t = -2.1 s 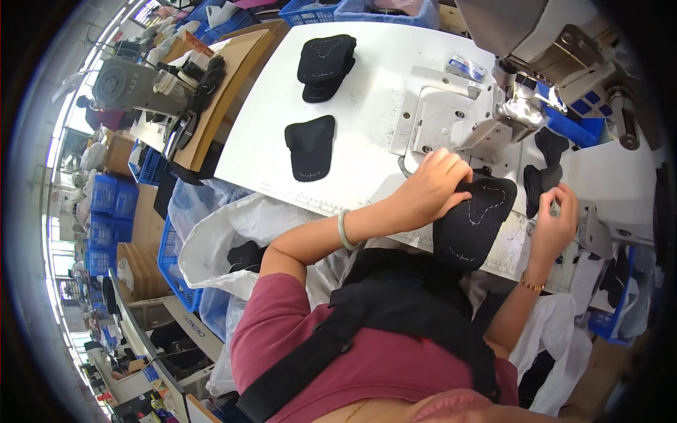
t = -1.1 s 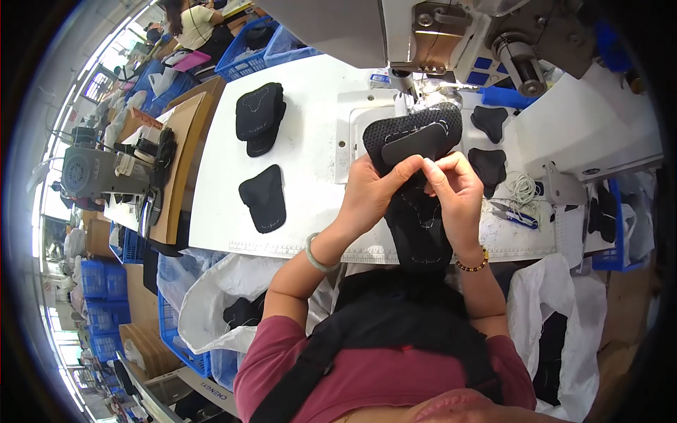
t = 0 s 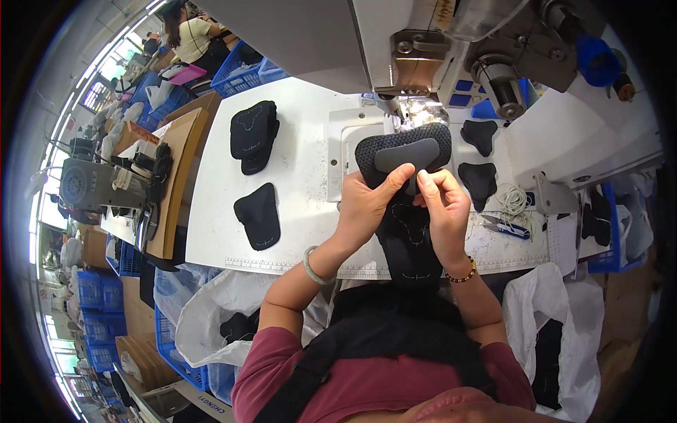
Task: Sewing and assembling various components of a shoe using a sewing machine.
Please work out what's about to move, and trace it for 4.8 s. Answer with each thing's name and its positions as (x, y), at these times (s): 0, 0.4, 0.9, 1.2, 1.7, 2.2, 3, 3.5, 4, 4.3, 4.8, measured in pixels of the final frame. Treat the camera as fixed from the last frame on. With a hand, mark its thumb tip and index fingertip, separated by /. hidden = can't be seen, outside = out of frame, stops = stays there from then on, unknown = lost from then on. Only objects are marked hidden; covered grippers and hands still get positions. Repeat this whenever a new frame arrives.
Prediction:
black mesh shoe tongue: (405, 171) (406, 171) (401, 171) (385, 172) (396, 147) (401, 151) (400, 149) (400, 148) (397, 141) stops
black T-shaped patch: (407, 158) (409, 159) (401, 155) (376, 151) (380, 118) (383, 123) (378, 121) (378, 120) (367, 115) (362, 115) (360, 127)
left hand: (406, 169)/(409, 168) (406, 167)/(409, 168) (397, 156)/(402, 153) (376, 152)/(381, 147) (378, 111)/(388, 111) (383, 117)/(393, 114) (389, 125)/(394, 122) (385, 122)/(393, 122) (379, 120)/(390, 117) (382, 120)/(390, 113) (385, 126)/(389, 120)
right hand: (420, 178)/(417, 186) (422, 179)/(419, 188) (427, 183)/(416, 187) (415, 185)/(400, 183) (411, 159)/(409, 132) (413, 165)/(412, 137) (424, 157)/(410, 137) (423, 162)/(409, 137) (435, 161)/(410, 144) (441, 160)/(418, 143) (439, 152)/(432, 139)

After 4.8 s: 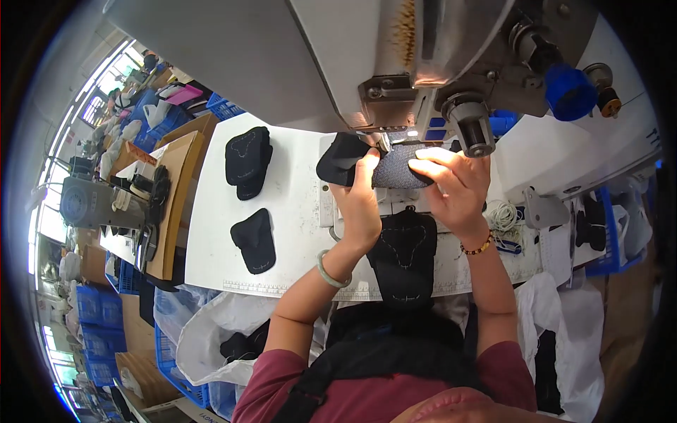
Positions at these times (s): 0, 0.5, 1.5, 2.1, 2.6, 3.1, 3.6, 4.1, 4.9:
black mesh shoe tongue: (385, 166) (387, 166) (384, 164) (384, 163) (391, 163) (399, 167) (398, 161) (392, 156) (390, 155)
black T-shaped patch: (347, 157) (354, 163) (372, 173) (377, 171) (391, 170) (403, 179) (398, 168) (387, 159) (379, 154)
left hand: (370, 154)/(375, 148) (367, 163)/(374, 154) (372, 164)/(371, 152) (338, 194)/(327, 178) (373, 196)/(372, 154) (380, 194)/(394, 176) (370, 178)/(387, 164) (367, 165)/(378, 153) (360, 157)/(372, 148)
right hand: (425, 177)/(416, 165) (437, 155)/(430, 144) (446, 155)/(451, 142) (419, 179)/(423, 175) (421, 180)/(417, 172) (432, 176)/(428, 175) (422, 177)/(419, 174) (406, 181)/(402, 171) (408, 170)/(406, 154)

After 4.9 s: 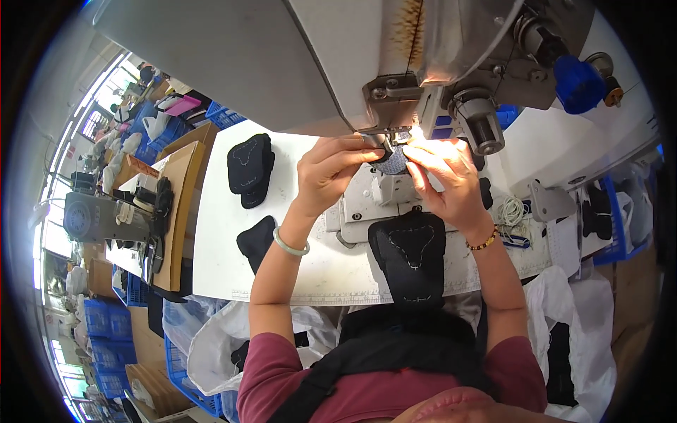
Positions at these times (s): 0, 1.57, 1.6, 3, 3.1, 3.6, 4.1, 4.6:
black mesh shoe tongue: (394, 157) (402, 162) (403, 162) (402, 175) (401, 174) (394, 167) (387, 159) (365, 157)
black T-shaped patch: (383, 155) hidden hidden (398, 175) (396, 174) (391, 162) (380, 155) (374, 154)
left hand: (364, 159)/(375, 150) (377, 186)/(382, 177) (377, 186)/(383, 177) (372, 193)/(388, 163) (370, 191)/(386, 162) (370, 171)/(380, 152) (363, 168)/(370, 147) (358, 129)/(364, 130)
right hand: (412, 170)/(410, 154) (415, 168)/(413, 156) (415, 168)/(413, 155) (419, 187)/(420, 182) (420, 187)/(417, 181) (417, 180)/(408, 165) (410, 178)/(406, 164) (408, 172)/(406, 160)

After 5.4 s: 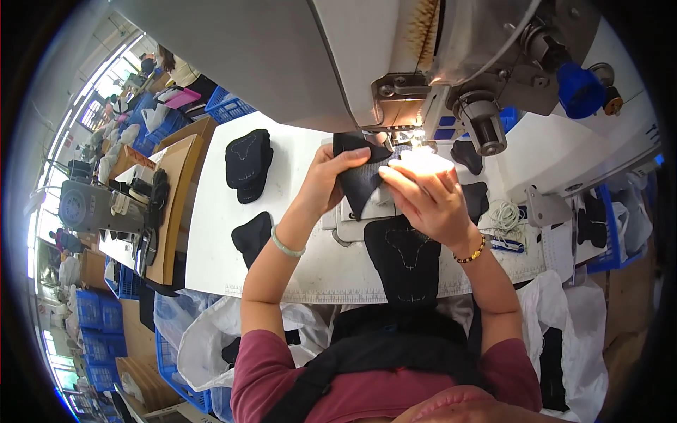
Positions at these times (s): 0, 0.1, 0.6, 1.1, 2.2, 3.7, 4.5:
black mesh shoe tongue: (365, 172) (368, 176) (379, 181) (381, 184) (408, 184) (393, 174) (391, 176)
black T-shaped patch: (365, 150) (360, 151) (362, 154) (361, 162) (379, 169) (371, 151) (374, 146)
left hand: (362, 150)/(373, 149) (362, 158)/(371, 159) (364, 156)/(371, 147) (373, 167)/(376, 155) (400, 175)/(403, 169) (385, 158)/(381, 145) (354, 139)/(361, 130)
right hand: (396, 190)/(384, 173) (394, 194)/(380, 177) (406, 193)/(392, 182) (412, 195)/(402, 176) (428, 186)/(429, 172) (429, 183)/(409, 168) (437, 171)/(428, 163)

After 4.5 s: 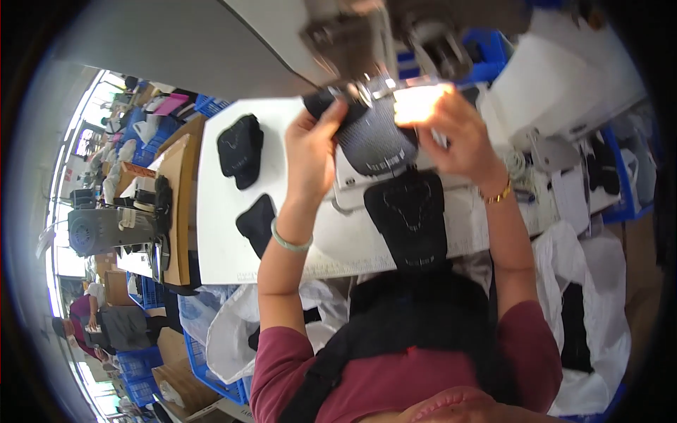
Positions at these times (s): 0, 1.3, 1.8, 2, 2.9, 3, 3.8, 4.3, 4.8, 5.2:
black mesh shoe tongue: (370, 132) (257, 227) stops
black T-shaped patch: (347, 105) (254, 219) stops
black mesh shoe tongue: (407, 220) (414, 220) (395, 189) (385, 179) (381, 176) (382, 181) (358, 146) (369, 138) (373, 136) (364, 132)
black T-shaped patch: hidden (415, 199) (397, 174) (392, 165) (385, 155) (379, 153) (343, 117) (351, 113) (354, 113) (348, 109)
left hand: (334, 104)/(340, 94) (384, 200)/(386, 186) (387, 168)/(398, 165) (375, 154)/(389, 150) (384, 156)/(389, 148) (379, 150)/(384, 141) (337, 111)/(346, 105) (353, 106)/(363, 103) (354, 107)/(359, 100) (360, 113)/(366, 110)
right hand: (425, 123)/(413, 115) (414, 222)/(421, 222) (406, 194)/(413, 190) (411, 179)/(426, 168) (410, 160)/(426, 169) (429, 148)/(444, 153) (383, 157)/(369, 133) (393, 150)/(384, 122) (392, 149)/(384, 121) (404, 137)/(391, 118)

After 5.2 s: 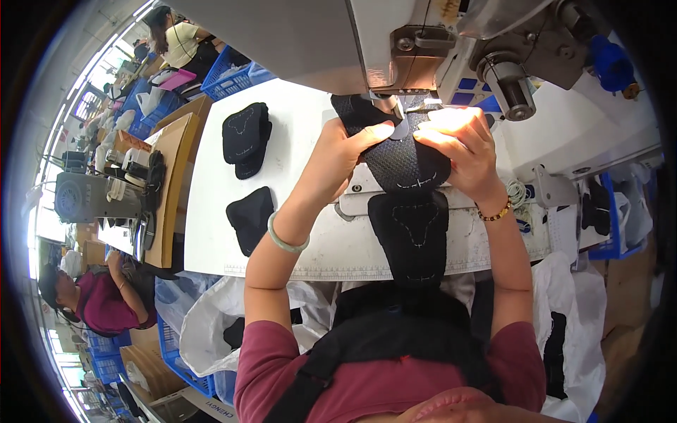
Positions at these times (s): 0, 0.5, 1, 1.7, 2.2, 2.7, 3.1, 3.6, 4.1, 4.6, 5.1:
black mesh shoe tongue: (396, 146) (393, 151) (391, 144) (397, 138) (396, 139) (392, 138) (388, 144) (392, 145) (395, 138) (403, 139) (407, 134)
black T-shaped patch: (377, 118) (374, 124) (365, 118) (353, 121) (358, 130) (364, 128) (365, 139) (379, 145) (388, 146) (401, 147) (407, 147)
left hand: (386, 124)/(390, 123) (378, 130)/(384, 117) (376, 117)/(385, 114) (372, 123)/(382, 117) (380, 134)/(384, 123) (349, 107)/(372, 110) (371, 123)/(377, 115) (378, 130)/(381, 121) (340, 176)/(326, 148) (389, 171)/(391, 122) (383, 162)/(401, 135)
right hand: (422, 155)/(416, 135) (418, 173)/(408, 146) (437, 152)/(407, 130) (431, 164)/(416, 148) (452, 141)/(434, 128) (446, 130)/(439, 113) (440, 146)/(432, 137) (426, 157)/(418, 146) (446, 161)/(432, 153) (439, 160)/(432, 151) (438, 162)/(430, 155)

